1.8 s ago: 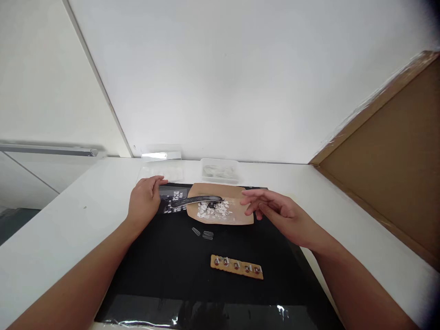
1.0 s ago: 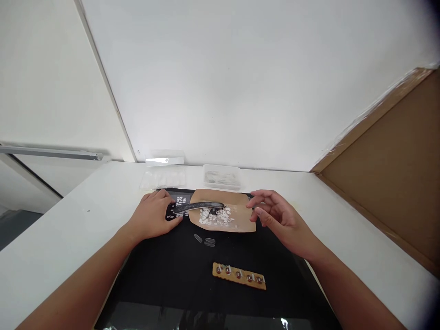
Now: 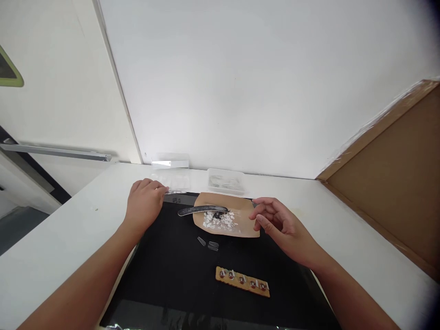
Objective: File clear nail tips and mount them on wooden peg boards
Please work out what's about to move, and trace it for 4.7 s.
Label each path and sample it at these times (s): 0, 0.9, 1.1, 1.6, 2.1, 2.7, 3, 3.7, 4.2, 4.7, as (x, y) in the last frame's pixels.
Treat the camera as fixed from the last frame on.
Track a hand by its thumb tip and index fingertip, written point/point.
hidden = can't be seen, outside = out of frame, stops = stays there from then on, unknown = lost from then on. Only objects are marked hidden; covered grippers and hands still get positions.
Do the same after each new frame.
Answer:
clear sheet of white adhesive tabs: (169, 196) (222, 240) (222, 242) (219, 246) (218, 240) (219, 234) (220, 232) (222, 226) stops
left hand: (163, 191)/(170, 193) (210, 237)/(215, 237) (210, 240)/(217, 239) (208, 241)/(218, 240) (207, 236)/(217, 235) (205, 232)/(217, 228) (200, 228)/(214, 226) (207, 225)/(205, 221) (209, 236)/(209, 225) (209, 238)/(209, 224)
right hand: (259, 216)/(254, 203) (240, 238)/(237, 226) (240, 239)/(236, 237) (239, 242)/(239, 248) (239, 242)/(239, 248) (244, 238)/(241, 244) (245, 239)/(240, 244) (243, 240)/(240, 246) (244, 237)/(242, 243) (245, 234)/(241, 240)

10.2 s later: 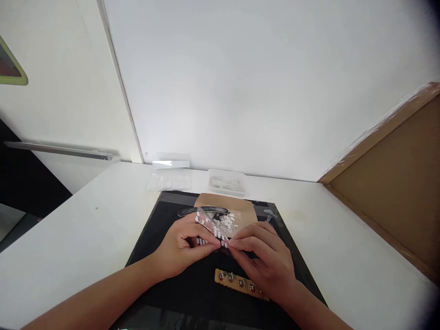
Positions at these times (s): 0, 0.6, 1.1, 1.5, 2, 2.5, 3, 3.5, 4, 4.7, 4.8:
clear sheet of white adhesive tabs: (212, 228) (213, 227) (213, 226) (215, 226) (281, 203) (271, 217) stops
small white adhesive tab: hidden hidden hidden hidden (217, 237) (218, 237) (224, 245) stops
left hand: (217, 247)/(219, 245) (214, 242)/(218, 233) (216, 243)/(222, 238) (215, 243)/(219, 242) (214, 241)/(218, 239) (214, 240)/(216, 236) (221, 250)/(224, 245) (220, 249)/(224, 246) (221, 246)/(223, 238) (220, 249)/(222, 244) (220, 249)/(222, 245)
right hand: (232, 242)/(234, 247) (233, 242)/(234, 247) (232, 241)/(233, 245) (235, 239)/(235, 244) (291, 209)/(297, 213) (287, 205)/(299, 195) (229, 245)/(224, 243) (226, 246)/(223, 247) (224, 248)/(225, 252) (225, 245)/(223, 246) (225, 245)/(223, 245)

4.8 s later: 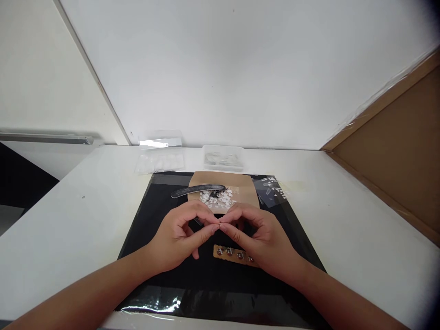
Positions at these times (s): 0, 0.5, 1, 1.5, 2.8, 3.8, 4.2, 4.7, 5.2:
small white adhesive tab: (219, 223) (219, 222) (220, 226) (221, 249) hidden (221, 251) stops
left hand: (216, 230)/(218, 225) (217, 227)/(219, 223) (218, 230)/(220, 228) (219, 260)/(219, 245) (220, 256)/(221, 248) (220, 256)/(222, 251) (219, 256)/(224, 254) (223, 263)/(225, 253) (226, 266)/(223, 252)
right hand: (221, 225)/(220, 225) (222, 225)/(222, 222) (224, 228)/(225, 234) (223, 248)/(227, 252) (220, 256)/(226, 254) (224, 244)/(229, 249) (237, 212)/(233, 225) (267, 202)/(255, 182) (261, 189)/(252, 193)

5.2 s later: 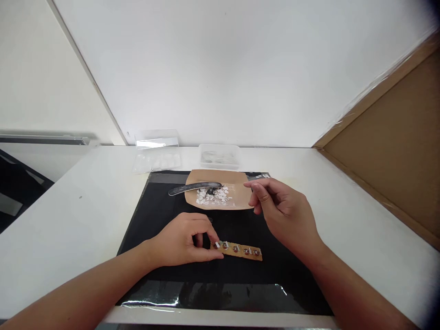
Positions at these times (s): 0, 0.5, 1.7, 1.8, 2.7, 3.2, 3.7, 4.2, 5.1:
small metal nail holder peg: (217, 245) (217, 245) (217, 245) (217, 245) (217, 245) (217, 242) (217, 239) (216, 229) (215, 225)
small white adhesive tab: (217, 245) (217, 245) (217, 245) (217, 245) (217, 245) (218, 242) (218, 239) (218, 228) (217, 224)
left hand: (222, 258)/(219, 245) (223, 254)/(219, 246) (198, 213)/(212, 201) (206, 227)/(216, 218) (218, 250)/(216, 247) (217, 246)/(218, 244) (215, 241)/(218, 240) (213, 230)/(217, 228) (212, 227)/(212, 226)
right hand: (254, 183)/(246, 188) (288, 177)/(259, 194) (260, 187)/(255, 192) (259, 187)/(254, 192) (254, 190)/(252, 194) (228, 235)/(227, 234) (228, 259)/(222, 225) (226, 242)/(223, 224) (220, 231)/(221, 223)

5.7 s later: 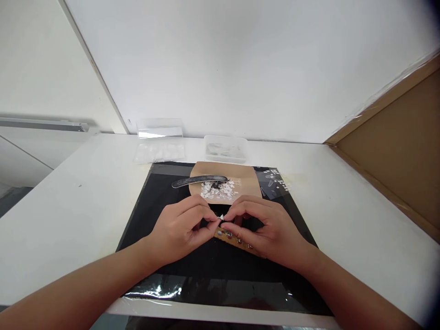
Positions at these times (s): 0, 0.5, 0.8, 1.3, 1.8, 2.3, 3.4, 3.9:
left hand: (217, 221)/(217, 220) (215, 222)/(215, 223) (213, 225)/(215, 223) (214, 224)/(215, 224) (214, 223)/(214, 221) (215, 221)/(215, 222) (214, 222)/(216, 224) (224, 229)/(222, 218)

